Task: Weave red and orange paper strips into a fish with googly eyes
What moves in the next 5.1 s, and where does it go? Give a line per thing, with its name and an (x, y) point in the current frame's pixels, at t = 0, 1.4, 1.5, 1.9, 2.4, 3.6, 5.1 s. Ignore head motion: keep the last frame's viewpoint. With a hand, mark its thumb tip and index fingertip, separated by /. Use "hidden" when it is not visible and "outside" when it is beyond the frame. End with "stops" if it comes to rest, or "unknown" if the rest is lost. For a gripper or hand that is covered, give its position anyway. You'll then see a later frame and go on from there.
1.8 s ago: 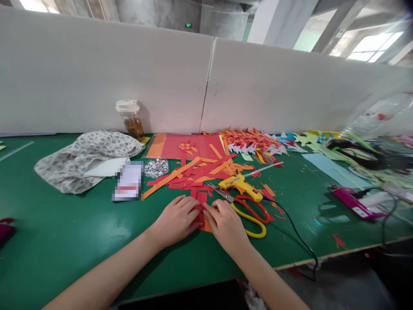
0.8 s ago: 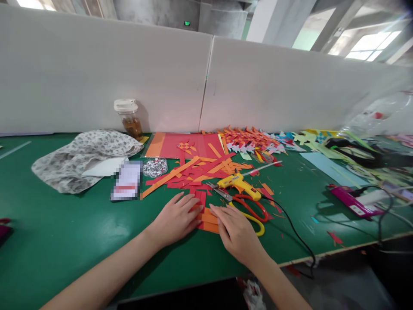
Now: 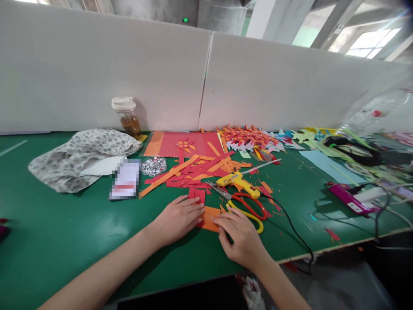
yellow hot glue gun: (237, 181) (237, 181) (237, 181) (234, 179) (216, 175) (211, 182) (216, 177)
left hand: (200, 220)/(207, 214) (188, 210)/(192, 210) (187, 210)/(192, 210) (188, 215)/(192, 212) stops
right hand: (224, 227)/(212, 222) (227, 205)/(225, 197) (232, 194)/(235, 184) (236, 186)/(242, 177) (221, 186)/(226, 173) (220, 190)/(217, 182) (221, 188)/(222, 176)

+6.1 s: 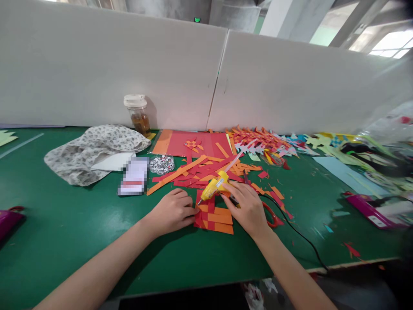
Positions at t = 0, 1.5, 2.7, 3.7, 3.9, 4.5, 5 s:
yellow hot glue gun: (219, 183) (250, 176) (249, 184) stops
left hand: (197, 216)/(198, 213) (200, 205)/(193, 204) (198, 203)/(194, 205) (199, 215)/(195, 210) (200, 217)/(195, 211) (200, 218)/(206, 207) (201, 216)/(207, 197)
right hand: (228, 196)/(224, 185) (249, 184)/(258, 178) (211, 215)/(200, 205) (213, 215)/(204, 208) (211, 215)/(202, 207) (221, 214)/(215, 208) (222, 217)/(216, 209)

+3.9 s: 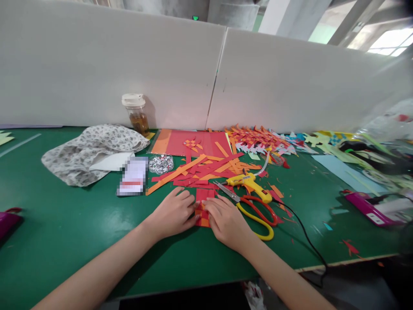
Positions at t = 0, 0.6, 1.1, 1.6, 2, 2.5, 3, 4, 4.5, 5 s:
red and orange woven paper piece: (203, 211) (208, 212) (209, 213) (207, 212) (207, 212) (206, 212) (211, 210) stops
left hand: (199, 216)/(194, 210) (199, 217)/(205, 206) (201, 215)/(206, 196) (201, 218)/(203, 196) (202, 218)/(205, 205) (202, 219)/(206, 191) (204, 221)/(207, 207) (208, 246)/(223, 220) (206, 243)/(215, 225) (212, 211)/(210, 207)
right hand: (210, 214)/(201, 206) (220, 213)/(214, 208) (222, 216)/(215, 208) (218, 217)/(209, 206) (218, 218)/(208, 208) (218, 218)/(208, 208) (229, 212)/(222, 206) (227, 220)/(218, 210) (228, 215)/(222, 208) (243, 204)/(244, 196)

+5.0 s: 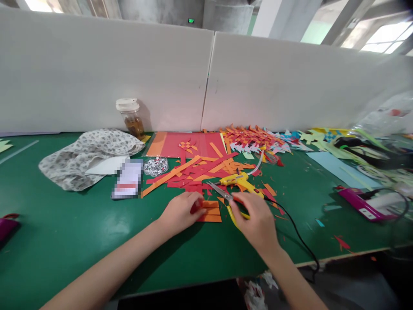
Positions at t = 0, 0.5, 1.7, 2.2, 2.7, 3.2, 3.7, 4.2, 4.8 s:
yellow hot glue gun: (241, 181) (245, 178) (222, 193) (214, 191) (208, 193) (207, 191) (208, 190) (213, 189) (236, 179)
left hand: (204, 210)/(202, 206) (195, 205)/(196, 202) (193, 204)/(193, 202) (193, 204)/(193, 202) (193, 204)/(193, 202) (193, 204)/(193, 202) (193, 204)/(193, 202) (193, 205)/(193, 203) (193, 198)/(195, 197)
right hand: (233, 203)/(233, 195) (245, 187)/(253, 178) (236, 207)/(233, 202) (234, 204)/(226, 203) (232, 203)/(220, 205) (232, 202)/(223, 204) (229, 200)/(223, 201) (235, 200)/(228, 203) (239, 193)/(247, 189)

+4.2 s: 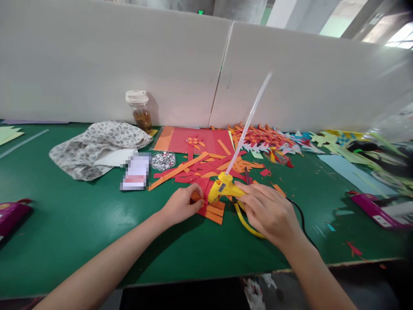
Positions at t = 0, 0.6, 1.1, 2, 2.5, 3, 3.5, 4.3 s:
red and orange woven paper piece: (210, 208) (209, 205) (211, 206) (208, 205) (205, 178) (207, 205) (202, 207) (203, 210)
yellow hot glue gun: (225, 187) (248, 178) (249, 182) stops
left hand: (203, 201)/(202, 199) (203, 195)/(204, 194) (210, 207)/(205, 200) (198, 196)/(194, 195) (191, 186)/(192, 184) (198, 194)/(203, 188) (202, 201)/(194, 195) (203, 206)/(207, 190)
right hand: (248, 199)/(241, 202) (250, 192)/(259, 189) (225, 225)/(218, 223) (222, 228)/(217, 225) (227, 226)/(223, 222) (223, 229)/(216, 214) (212, 244)/(204, 224) (222, 201)/(222, 200)

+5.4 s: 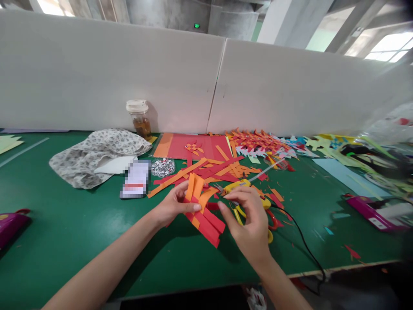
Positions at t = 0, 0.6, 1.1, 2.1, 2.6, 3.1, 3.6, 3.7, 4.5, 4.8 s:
red and orange woven paper piece: (202, 211) (203, 205) (199, 216) (205, 225) (204, 221) (204, 223) stops
yellow hot glue gun: (243, 187) (243, 187) (243, 187) (243, 187) (244, 189) (239, 189) (229, 195) stops
left hand: (201, 208)/(204, 186) (204, 203)/(203, 188) (203, 212)/(205, 217) (198, 219)/(211, 231) (196, 229)/(207, 225) (198, 218)/(205, 218) (196, 215)/(203, 221) stops
right hand: (225, 205)/(226, 199) (247, 193)/(243, 193) (231, 216)/(224, 203) (227, 208)/(221, 209) (241, 194)/(251, 182) (243, 197)/(249, 186) (237, 201)/(238, 195) (237, 201)/(238, 195) (236, 202)/(235, 199) (236, 202)/(235, 200)

